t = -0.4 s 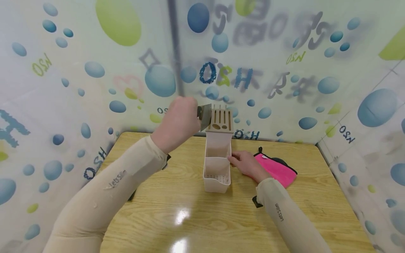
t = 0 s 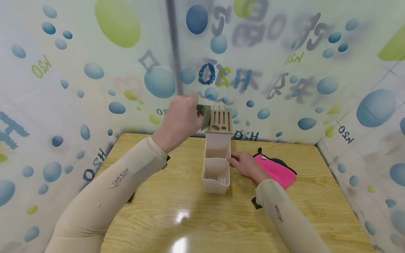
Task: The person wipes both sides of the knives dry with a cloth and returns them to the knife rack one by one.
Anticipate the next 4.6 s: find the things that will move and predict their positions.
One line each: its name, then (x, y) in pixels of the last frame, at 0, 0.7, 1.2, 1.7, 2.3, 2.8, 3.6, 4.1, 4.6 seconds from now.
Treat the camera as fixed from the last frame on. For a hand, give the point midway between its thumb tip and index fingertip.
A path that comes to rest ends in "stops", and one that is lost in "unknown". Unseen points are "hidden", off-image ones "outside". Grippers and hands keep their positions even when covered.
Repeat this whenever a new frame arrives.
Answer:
plain steel cleaver with black handle: (203, 115) (204, 112) (205, 109) (207, 106) (207, 104) (208, 104) (209, 105) (208, 107) (208, 109)
left hand: (191, 115) (196, 108) (199, 103) (202, 98) (203, 97) (205, 96) (209, 98) (207, 100) (207, 102)

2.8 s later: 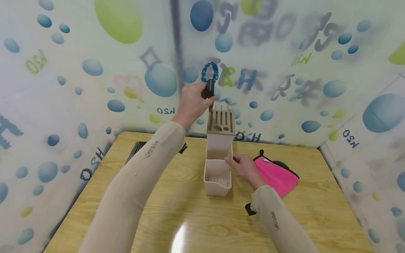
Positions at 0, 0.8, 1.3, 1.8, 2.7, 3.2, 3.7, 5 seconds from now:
left hand: (209, 96) (212, 98) (211, 101) (210, 102) (210, 105) (210, 106) (204, 111) (170, 147)

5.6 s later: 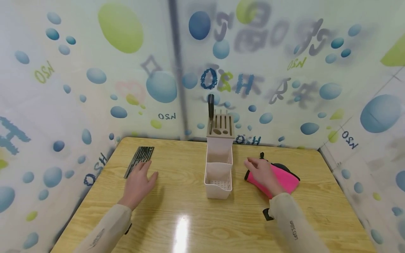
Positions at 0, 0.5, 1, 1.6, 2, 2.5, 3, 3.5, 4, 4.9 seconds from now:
black striped cleaver: (140, 159) (140, 159) (140, 159) (140, 159) (139, 165) (138, 164) (139, 163) (144, 153) (156, 144) (180, 140)
pink cloth with black trim: (276, 178) (276, 178) (276, 178) (271, 178) (272, 178) (272, 178) (272, 176) (270, 172) (270, 169) (268, 162)
left hand: (149, 166) (140, 175) (137, 181) (132, 187) (131, 188) (132, 188) (131, 185) (137, 181) (149, 175) (166, 174)
right hand: (242, 159) (259, 170) (261, 178) (260, 180) (261, 182) (263, 182) (267, 174) (270, 171) (271, 169) (268, 161)

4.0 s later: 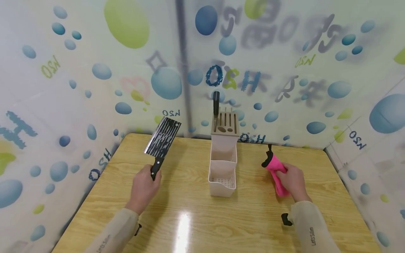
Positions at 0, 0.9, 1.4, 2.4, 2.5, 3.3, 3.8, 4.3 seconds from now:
black striped cleaver: (162, 141) (186, 137) (197, 137) (215, 136) (216, 137) (222, 140) (222, 142) (225, 144)
pink cloth with black trim: (275, 169) (274, 161) (273, 156) (267, 142) (265, 140) (248, 133) stops
left hand: (153, 172) (170, 171) (178, 172) (194, 167) (195, 168) (202, 168) stops
right hand: (275, 168) (273, 160) (272, 155) (267, 140) (266, 138) (244, 134) stops

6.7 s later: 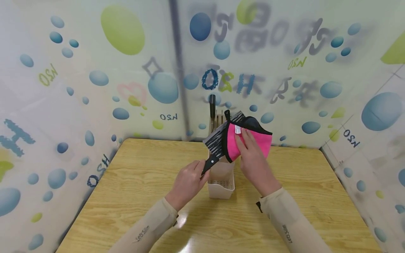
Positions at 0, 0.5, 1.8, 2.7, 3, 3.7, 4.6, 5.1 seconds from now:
black striped cleaver: (220, 141) (218, 141) (219, 156) (217, 162) (219, 160) (224, 151) (243, 125) (238, 125)
pink cloth with black trim: (247, 140) (244, 143) (240, 145) (233, 146) (235, 145) (244, 142) (237, 149) (238, 149)
right hand: (236, 143) (228, 145) (227, 140) (217, 139) (221, 137) (232, 134) (222, 144) (221, 147)

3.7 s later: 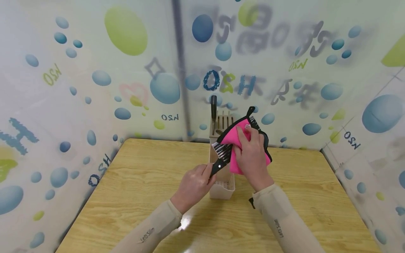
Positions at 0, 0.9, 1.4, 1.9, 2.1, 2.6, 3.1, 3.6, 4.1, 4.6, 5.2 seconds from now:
black striped cleaver: (225, 151) (244, 125) (239, 125) (237, 124) (236, 124) (227, 131) (227, 133) (228, 134) (226, 133) (230, 126) (232, 125)
pink cloth with black trim: (245, 143) (238, 149) (239, 150) (241, 148) (242, 148) (249, 143) (254, 139) (257, 137) (250, 142) (243, 147) (239, 148)
right hand: (233, 134) (223, 144) (222, 148) (223, 148) (223, 148) (230, 145) (237, 139) (241, 138) (233, 144) (226, 147) (222, 150)

